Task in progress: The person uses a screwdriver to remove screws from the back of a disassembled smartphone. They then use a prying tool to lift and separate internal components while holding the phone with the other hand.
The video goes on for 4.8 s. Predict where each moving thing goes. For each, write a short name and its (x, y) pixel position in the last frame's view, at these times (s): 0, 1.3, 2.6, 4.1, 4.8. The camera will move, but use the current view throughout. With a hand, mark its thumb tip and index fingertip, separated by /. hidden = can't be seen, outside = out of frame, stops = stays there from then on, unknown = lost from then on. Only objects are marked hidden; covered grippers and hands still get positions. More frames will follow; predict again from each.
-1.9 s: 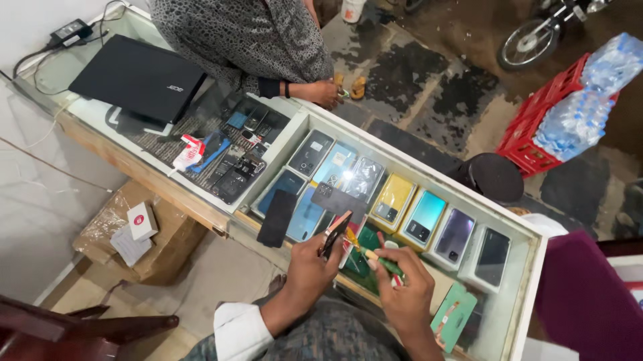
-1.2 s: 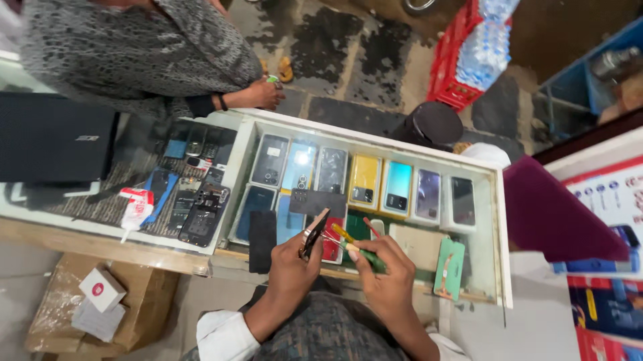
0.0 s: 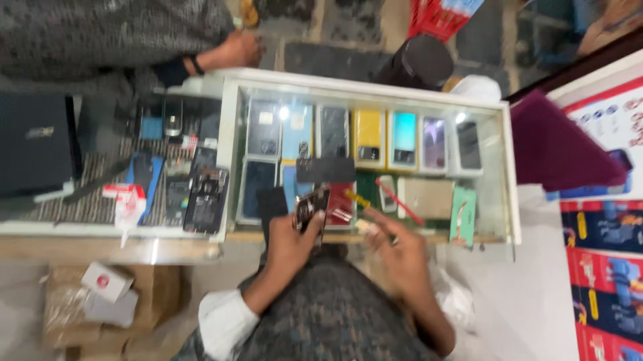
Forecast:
opened smartphone with exposed battery: (311, 213) (284, 239) (351, 232) (368, 237) (369, 235)
green-handled screwdriver: (374, 230) (313, 166) (384, 181) (419, 211) (421, 209)
left hand: (321, 214)/(319, 222) (225, 226)/(270, 189) (308, 193)/(354, 181) (333, 201)/(372, 192) (359, 217)/(376, 200)
right hand: (373, 230)/(369, 213) (306, 164)/(305, 157) (363, 186)/(364, 185) (414, 214)/(416, 199) (416, 207)/(424, 203)

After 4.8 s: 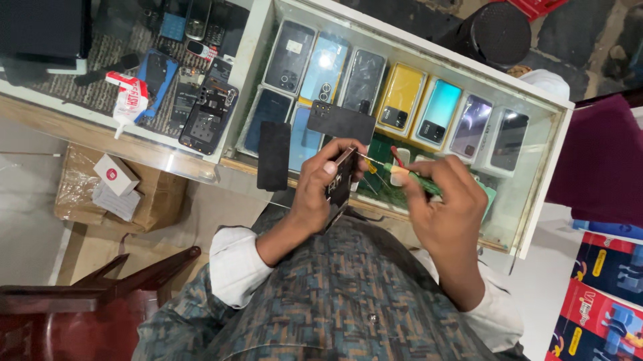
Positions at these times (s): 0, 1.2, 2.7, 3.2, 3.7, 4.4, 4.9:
opened smartphone with exposed battery: (340, 188) (331, 188) (282, 180) (255, 177) (230, 157) (285, 149) (293, 150)
green-handled screwdriver: (408, 176) (392, 181) (362, 151) (302, 102) (292, 95) (334, 105) (338, 115)
left hand: (332, 162)/(363, 154) (324, 167)/(349, 163) (255, 136)/(285, 120) (209, 115)/(268, 115) (183, 82)/(253, 87) (265, 76)/(327, 90) (278, 80)/(333, 93)
right hand: (404, 172)/(414, 171) (384, 179)/(390, 173) (356, 156)/(354, 135) (287, 94)/(290, 89) (281, 85)/(286, 75) (320, 103)/(320, 95) (323, 110)/(320, 97)

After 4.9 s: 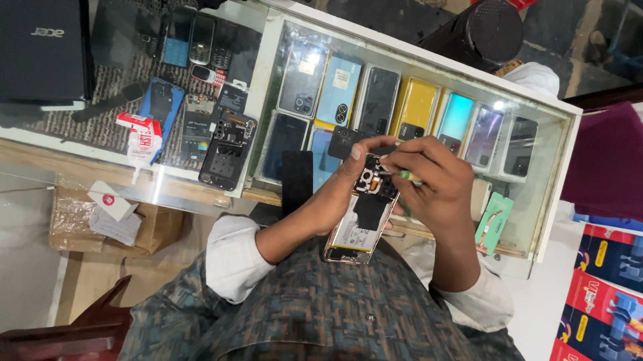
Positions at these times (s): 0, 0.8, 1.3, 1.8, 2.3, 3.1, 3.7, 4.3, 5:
opened smartphone with exposed battery: (363, 211) (359, 196) (356, 169) (350, 183) (366, 205) (458, 243) (468, 254) (437, 236) (349, 188)
green-handled screwdriver: (410, 174) (432, 152) (406, 197) (402, 217) (421, 240) (524, 267) (535, 268) (494, 249) (401, 205)
left hand: (352, 146)/(393, 144) (375, 148)/(399, 140) (371, 157)/(386, 137) (362, 182)/(376, 153) (381, 201)/(392, 171) (473, 237)/(473, 209) (481, 249)/(474, 227) (449, 236)/(443, 217) (358, 184)/(360, 168)
right hand: (391, 168)/(392, 158) (435, 142)/(423, 127) (399, 199)/(411, 184) (399, 218)/(411, 206) (419, 237)/(431, 229) (514, 267)/(530, 259) (532, 265)/(535, 259) (484, 251)/(494, 241) (390, 205)/(398, 194)

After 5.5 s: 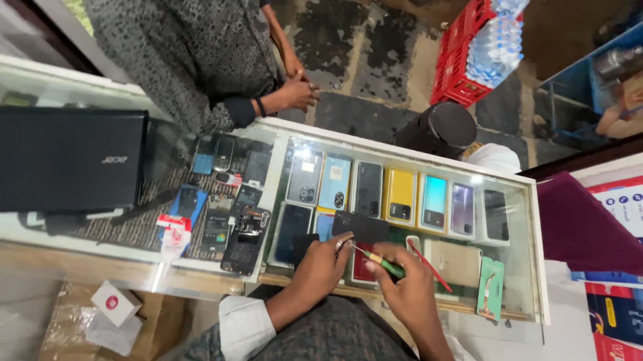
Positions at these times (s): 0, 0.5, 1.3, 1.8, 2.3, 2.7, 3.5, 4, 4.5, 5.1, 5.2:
opened smartphone with exposed battery: (342, 246) (334, 243) (296, 280) (321, 273) (343, 286) (354, 293) (370, 278) (365, 264) (366, 272) (366, 286) (368, 284)
green-handled screwdriver: (381, 262) (382, 258) (345, 229) (344, 219) (413, 231) (388, 246) (396, 259) (399, 217) (403, 223) (405, 230) (403, 229)
left hand: (349, 242)/(349, 233) (341, 239)/(344, 232) (272, 230)/(313, 234) (292, 216)/(342, 228) (322, 220)/(365, 223) (341, 223)/(388, 232) (357, 232)/(394, 227) (359, 219)/(392, 220) (357, 226)/(391, 217) (362, 232)/(394, 226) (361, 233)/(393, 227)
right hand: (371, 261)/(379, 245) (386, 258)/(383, 241) (333, 223)/(333, 215) (334, 215)/(336, 210) (393, 219)/(395, 221) (374, 244)/(375, 237) (381, 250)/(381, 239) (375, 231)/(382, 230) (378, 239)/(384, 236) (374, 244)/(382, 242) (379, 244)/(386, 242)

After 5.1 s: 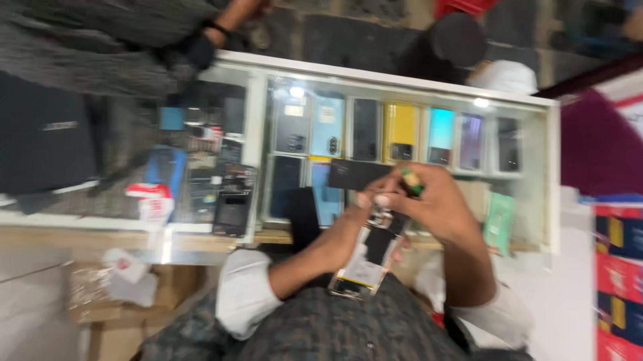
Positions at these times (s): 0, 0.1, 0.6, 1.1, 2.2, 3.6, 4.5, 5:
opened smartphone with exposed battery: (368, 251) (370, 248) (370, 249) (359, 268) (357, 290) (562, 317) (502, 299) (497, 305)
green-handled screwdriver: (412, 180) (410, 179) (409, 182) (408, 199) (389, 240) (587, 257) (525, 211) (519, 223)
left hand: (360, 191)/(399, 176) (358, 192)/(398, 177) (357, 201)/(394, 181) (350, 212)/(397, 200) (348, 230)/(389, 223) (558, 277)/(555, 234) (508, 253)/(511, 210) (499, 260)/(501, 220)
right hand: (376, 200)/(385, 196) (381, 200)/(390, 196) (382, 201)/(392, 198) (378, 219)/(388, 213) (375, 244)/(374, 232) (555, 266)/(558, 255) (494, 231)/(496, 224) (488, 242)/(492, 235)

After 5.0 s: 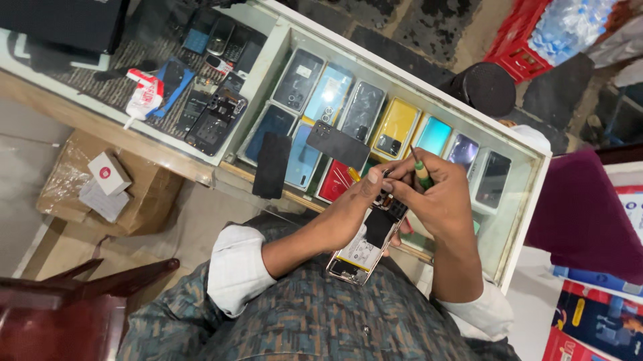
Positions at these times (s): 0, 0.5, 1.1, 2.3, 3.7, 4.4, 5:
opened smartphone with exposed battery: (368, 233) (374, 250) (373, 236) (334, 168) (331, 177) (323, 177) (342, 174)
green-handled screwdriver: (421, 171) (420, 187) (418, 169) (376, 206) (376, 202) (371, 200) (387, 199)
left hand: (371, 166)/(407, 167) (374, 191)/(403, 175) (390, 198)/(409, 197) (341, 171)/(346, 133) (336, 181)/(341, 148) (328, 181)/(332, 154) (345, 179)/(350, 164)
right hand: (388, 183)/(394, 178) (388, 193)/(393, 192) (391, 177)/(392, 170) (379, 215)/(381, 197) (375, 199)/(383, 197) (366, 201)/(372, 196) (395, 196)/(389, 180)

